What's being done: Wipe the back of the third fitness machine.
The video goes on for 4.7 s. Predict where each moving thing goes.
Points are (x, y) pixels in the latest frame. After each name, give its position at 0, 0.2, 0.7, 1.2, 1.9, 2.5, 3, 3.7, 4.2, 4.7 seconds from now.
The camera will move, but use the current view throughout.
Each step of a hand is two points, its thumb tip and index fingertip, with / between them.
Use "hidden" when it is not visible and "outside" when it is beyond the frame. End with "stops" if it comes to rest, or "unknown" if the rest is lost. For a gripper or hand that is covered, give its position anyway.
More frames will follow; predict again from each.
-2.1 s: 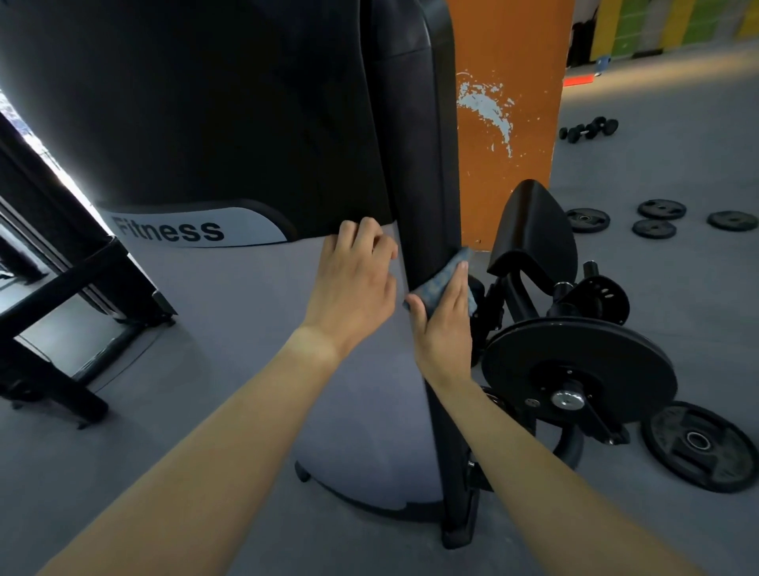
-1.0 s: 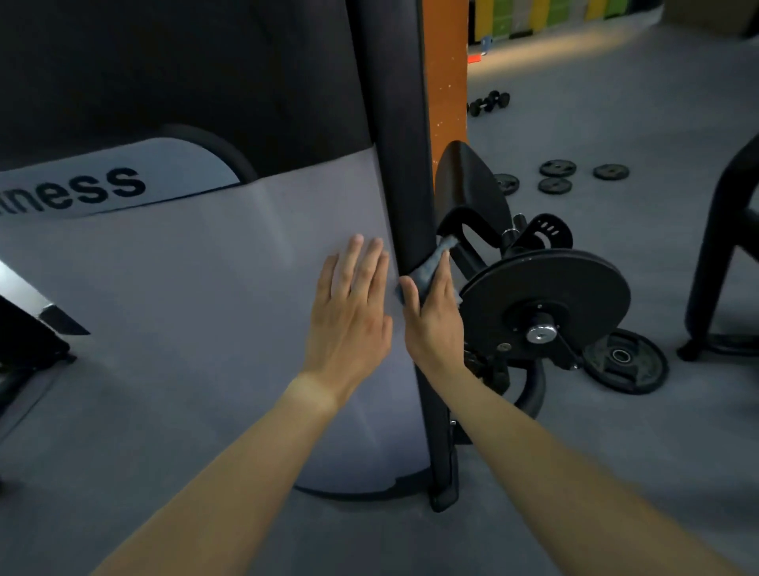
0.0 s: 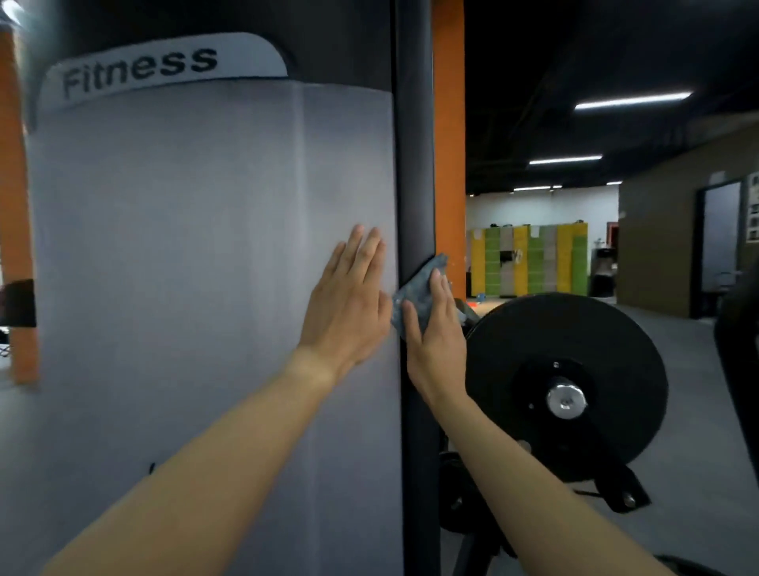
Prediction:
small blue-gray cleaning cloth: (422, 291) (423, 271) (432, 244) (436, 249) (433, 298) (444, 285) (441, 274) (428, 271) (423, 307) (427, 334)
left hand: (380, 285)/(376, 237) (382, 287)/(382, 242) (411, 263)/(390, 219) (417, 266)/(402, 227) (405, 274)/(398, 238) (417, 281)/(399, 238) (417, 280)/(399, 237) (394, 280)/(397, 241) (368, 331)/(362, 286) (367, 335)/(360, 289)
right hand: (407, 300)/(437, 267) (409, 270)/(444, 247) (407, 267)/(441, 228) (409, 279)/(418, 239) (411, 326)/(428, 288) (447, 280)/(424, 283) (448, 270)/(437, 271) (423, 269)/(448, 246) (407, 306)/(447, 288) (414, 330)/(449, 314)

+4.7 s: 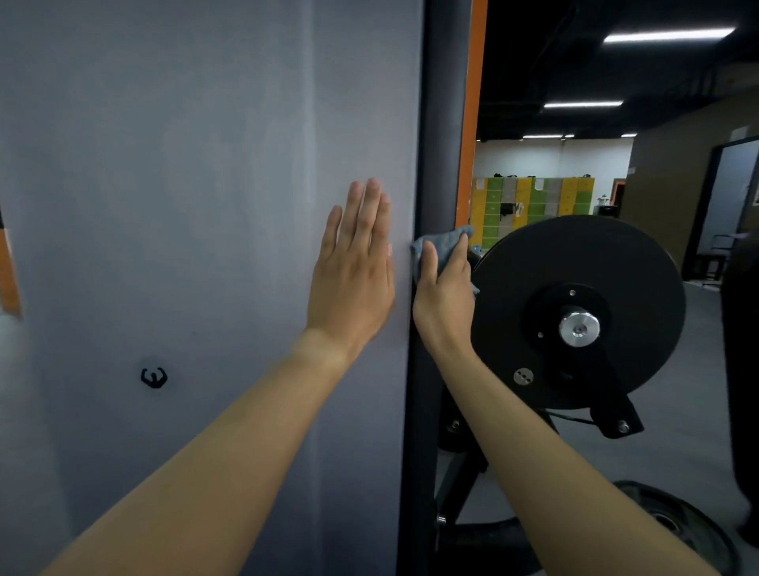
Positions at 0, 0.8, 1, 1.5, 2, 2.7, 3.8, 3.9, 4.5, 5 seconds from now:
small blue-gray cleaning cloth: (442, 249) (441, 321) (449, 291) (450, 342) (450, 303) (444, 320) (436, 376) (438, 385) (437, 374) (442, 403)
left hand: (378, 244)/(374, 188) (413, 299)/(420, 251) (418, 301)/(419, 252) (417, 295)/(419, 252) (417, 294)/(419, 251) (414, 294)/(420, 252) (415, 302)/(420, 257) (413, 310)/(420, 264) (407, 378)/(415, 331) (407, 377)/(415, 330)
right hand: (430, 243)/(468, 230) (432, 319)/(460, 295) (459, 285)/(454, 273) (456, 324)/(432, 329) (458, 298)/(460, 282) (418, 335)/(447, 301) (421, 378)/(458, 352) (421, 390)/(456, 358) (419, 401)/(415, 367) (432, 416)/(448, 382)

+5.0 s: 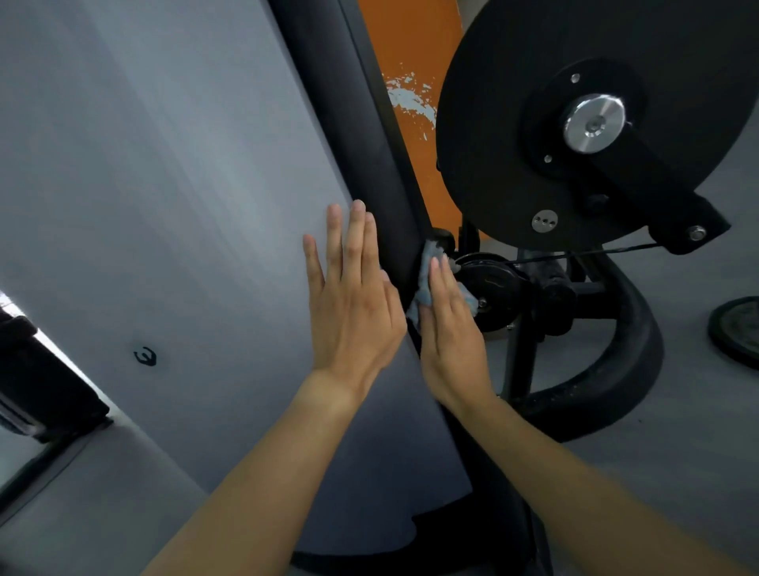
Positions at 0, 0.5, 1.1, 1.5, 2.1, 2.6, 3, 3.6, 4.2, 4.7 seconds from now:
small blue-gray cleaning cloth: (436, 285) (452, 278) (441, 303) (439, 298) (517, 356) (478, 347) (470, 337) (545, 392) (530, 393) (487, 384)
left hand: (373, 270)/(359, 212) (395, 261)/(361, 214) (391, 265)/(363, 214) (400, 330)/(391, 281) (438, 353)/(446, 310) (443, 350)/(448, 309) (445, 351)/(449, 309) (461, 360)/(460, 332) (462, 381)/(468, 351) (457, 386)/(458, 346)
right hand: (430, 302)/(437, 259) (462, 275)/(441, 264) (434, 303)/(455, 264) (418, 324)/(434, 276) (532, 350)/(520, 349) (480, 353)/(462, 368) (465, 353)/(466, 324) (526, 426)/(519, 389) (505, 424)/(508, 395) (489, 387)/(482, 384)

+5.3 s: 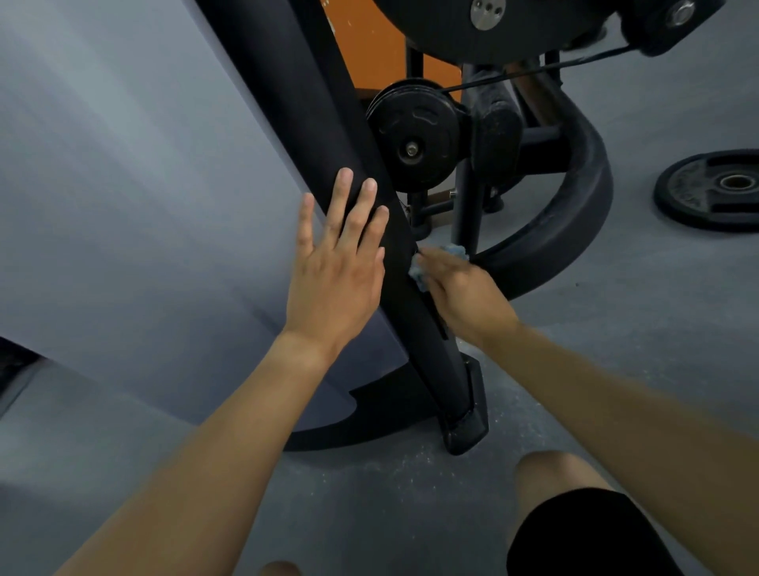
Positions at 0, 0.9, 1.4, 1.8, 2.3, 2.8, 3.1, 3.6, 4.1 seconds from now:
small blue-gray cleaning cloth: (434, 264) (416, 232) (418, 259) (403, 278) (403, 330) (416, 351) (432, 348) (441, 358) (455, 368)
left hand: (376, 243)/(374, 197) (377, 246)/(376, 196) (378, 258)/(385, 216) (371, 317)/(380, 313) (371, 365)/(382, 359) (394, 380)/(403, 376) (402, 375)/(412, 376) (422, 378)/(418, 396) (416, 371)/(416, 398)
right hand: (428, 277)/(417, 263) (421, 205)/(404, 222) (420, 249)/(404, 263) (404, 288)/(407, 263) (400, 326)/(402, 319) (414, 347)/(418, 335) (435, 365)/(431, 349) (441, 364)/(440, 356) (461, 367)/(455, 370)

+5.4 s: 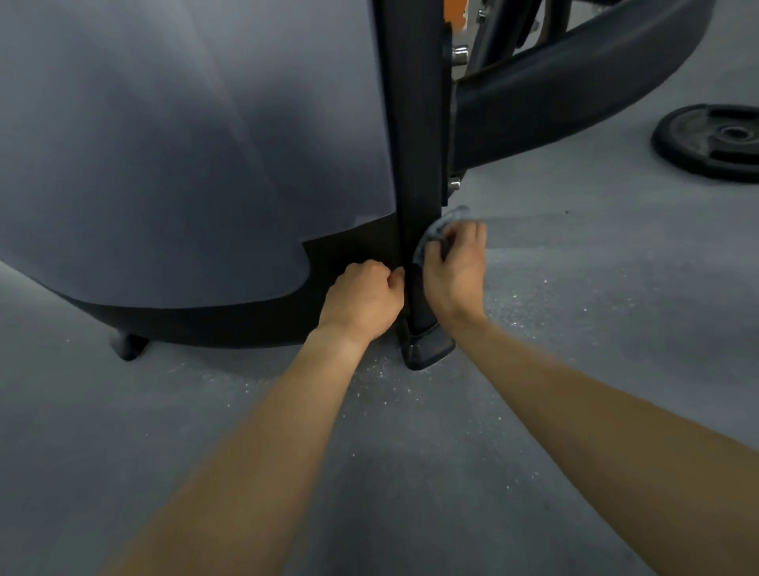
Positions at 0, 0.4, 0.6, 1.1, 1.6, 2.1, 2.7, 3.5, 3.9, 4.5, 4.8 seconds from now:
small blue-gray cleaning cloth: (440, 233) (447, 235) (442, 215) (443, 236) (440, 267) (434, 282) (415, 343) (415, 342) (412, 334) (415, 340) (456, 346)
left hand: (400, 268)/(388, 303) (421, 247)/(409, 291) (422, 247)/(407, 290) (426, 248)/(408, 286) (424, 261)/(412, 296) (404, 295)/(392, 326) (405, 332)/(401, 329) (421, 357)/(405, 336) (425, 350)/(399, 332) (427, 363)/(409, 344) (442, 364)/(433, 339)
right hand: (441, 244)/(442, 241) (455, 225)/(446, 232) (448, 208)/(440, 209) (449, 239)/(444, 227) (440, 280)/(443, 264) (417, 294)/(443, 279) (422, 308)/(402, 329) (438, 358)/(429, 356) (442, 344)/(433, 343) (454, 343)/(441, 342) (493, 331)/(478, 324)

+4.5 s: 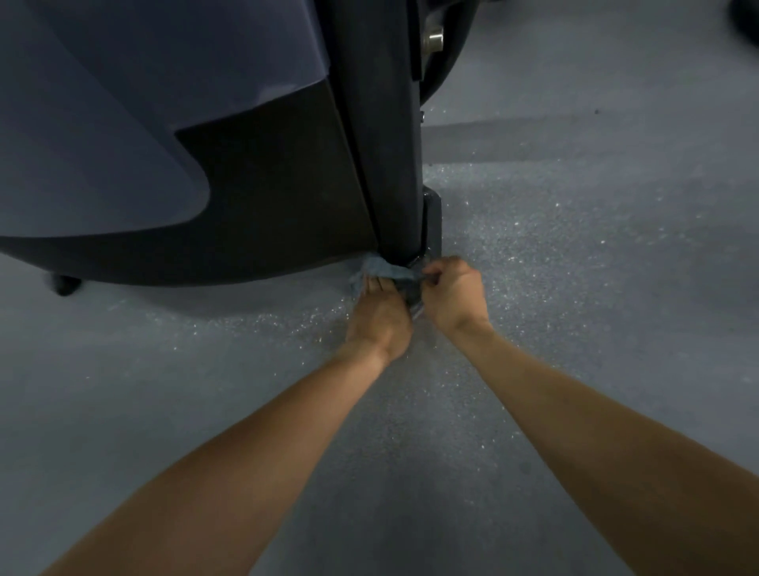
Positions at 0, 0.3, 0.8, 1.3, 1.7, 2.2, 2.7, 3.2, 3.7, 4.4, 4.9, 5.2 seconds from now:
small blue-gray cleaning cloth: (389, 277) (438, 285) (443, 278) (415, 276) (440, 255) (438, 217) (435, 240) (437, 191) (439, 193) (418, 274) (418, 280) (412, 285)
left hand: (403, 304)/(384, 281) (418, 307)/(411, 276) (430, 297)/(414, 281) (382, 284)/(378, 291) (399, 276)/(385, 273) (402, 271)/(387, 271) (403, 272)/(386, 273) (398, 271)/(382, 269) (403, 270)/(384, 268) (364, 294)/(382, 302) (375, 287)/(384, 293) (376, 286)/(386, 294)
right hand: (436, 282)/(420, 280) (485, 268)/(468, 258) (482, 267)/(466, 259) (448, 255)/(441, 248) (413, 288)/(407, 274) (439, 239)/(424, 233) (435, 264)/(427, 268) (443, 227)/(433, 210) (441, 215)/(430, 190) (422, 293)/(422, 278) (410, 306)/(400, 279) (395, 320)/(373, 300)

